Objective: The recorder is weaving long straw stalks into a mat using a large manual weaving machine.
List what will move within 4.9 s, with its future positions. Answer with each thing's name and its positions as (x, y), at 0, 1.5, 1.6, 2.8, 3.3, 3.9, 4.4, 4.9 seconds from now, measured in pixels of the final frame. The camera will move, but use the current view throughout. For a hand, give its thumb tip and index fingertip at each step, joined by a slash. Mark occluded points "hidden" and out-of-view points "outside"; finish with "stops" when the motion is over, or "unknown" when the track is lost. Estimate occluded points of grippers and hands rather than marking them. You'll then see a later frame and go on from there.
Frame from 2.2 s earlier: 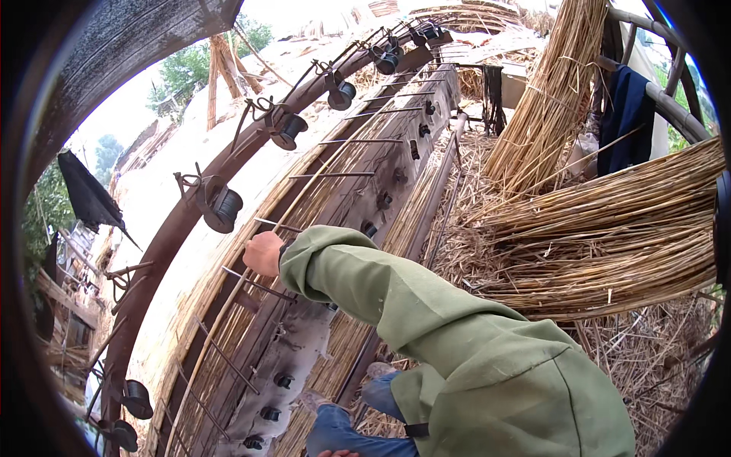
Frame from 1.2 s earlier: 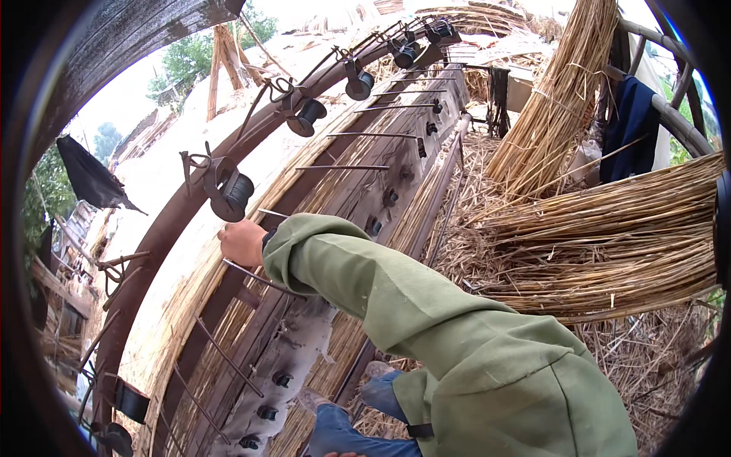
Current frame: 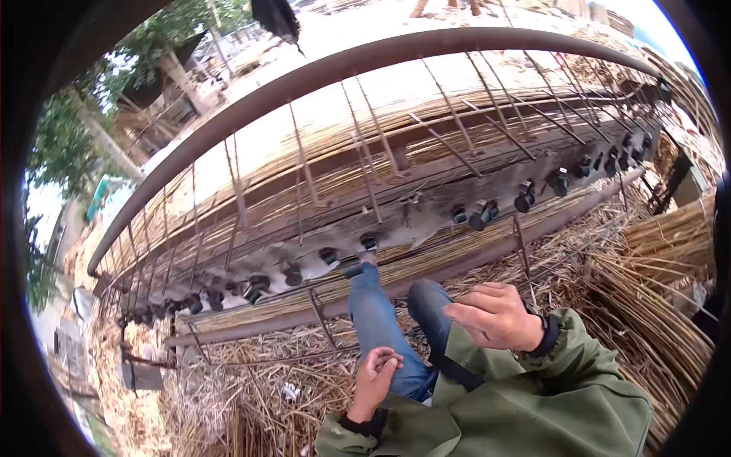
left hand: (394, 359)/(391, 351) (379, 373)/(377, 370) (375, 372)/(373, 369) (236, 398)/(238, 396) (204, 405)/(208, 405) (205, 409)/(208, 409) (212, 420)/(215, 419) (198, 396)/(201, 395)
right hand: (464, 320)/(452, 309) (335, 277)/(324, 257) (333, 279)/(323, 260) (253, 240)/(262, 237) (268, 246)/(276, 245) (265, 251)/(275, 249) (265, 252)/(274, 251) (258, 253)/(269, 254)

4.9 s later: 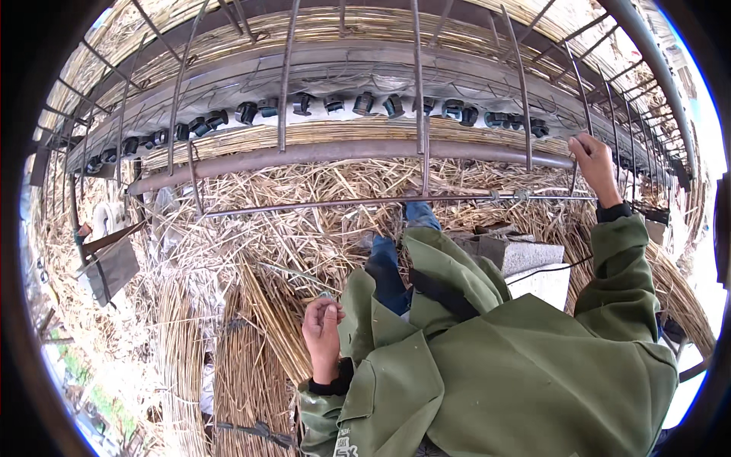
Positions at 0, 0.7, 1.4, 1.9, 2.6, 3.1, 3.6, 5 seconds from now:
left hand: (331, 306)/(331, 301) (354, 307)/(352, 303) (216, 344)/(217, 341) (181, 334)/(183, 330) (196, 349)/(197, 346) (202, 369)/(203, 366) (198, 340)/(199, 335) (188, 357)/(189, 356)
right hand: (571, 141)/(575, 148) (457, 130)/(450, 70) (474, 56)/(469, 69) (489, 66)/(491, 80) (491, 60)/(502, 67) (505, 62)/(514, 70) (498, 69)/(508, 73) (485, 59)/(496, 67)

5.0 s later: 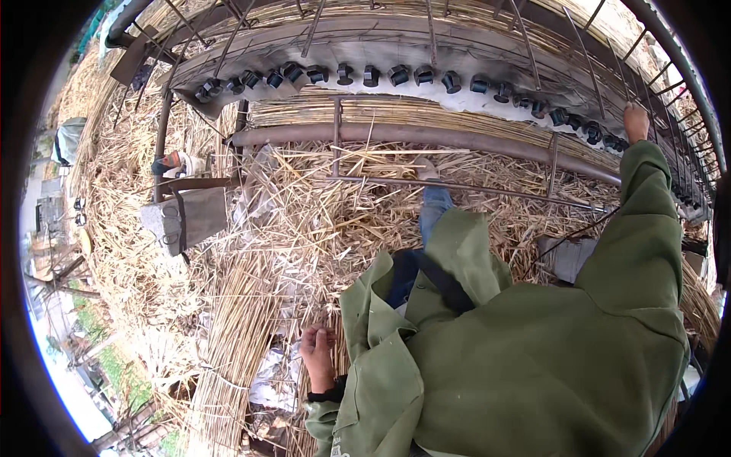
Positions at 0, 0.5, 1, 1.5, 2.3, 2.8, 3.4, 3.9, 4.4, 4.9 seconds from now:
large metal straw-mat weaving machine: (468, 69) (468, 69) (468, 69) (468, 69) (468, 69) (167, 127) (142, 107) (167, 104) (176, 90) (215, 76)
left hand: (321, 330)/(323, 328) (324, 339)/(323, 334) (344, 332)/(346, 328) (265, 305)/(265, 302) (209, 331)/(213, 329) (126, 225)/(127, 222) (170, 309)/(174, 308) (120, 231)/(121, 229) (106, 210)/(108, 209) (107, 170)/(109, 169)
right hand: (626, 100)/(627, 105) (628, 101)/(628, 105) (631, 112)/(632, 113) (367, 187)/(370, 185) (162, 227)/(154, 221) (181, 184)/(189, 175) (160, 189)/(167, 189) (179, 159)/(187, 159) (182, 149)/(190, 149) (184, 199)/(190, 207)

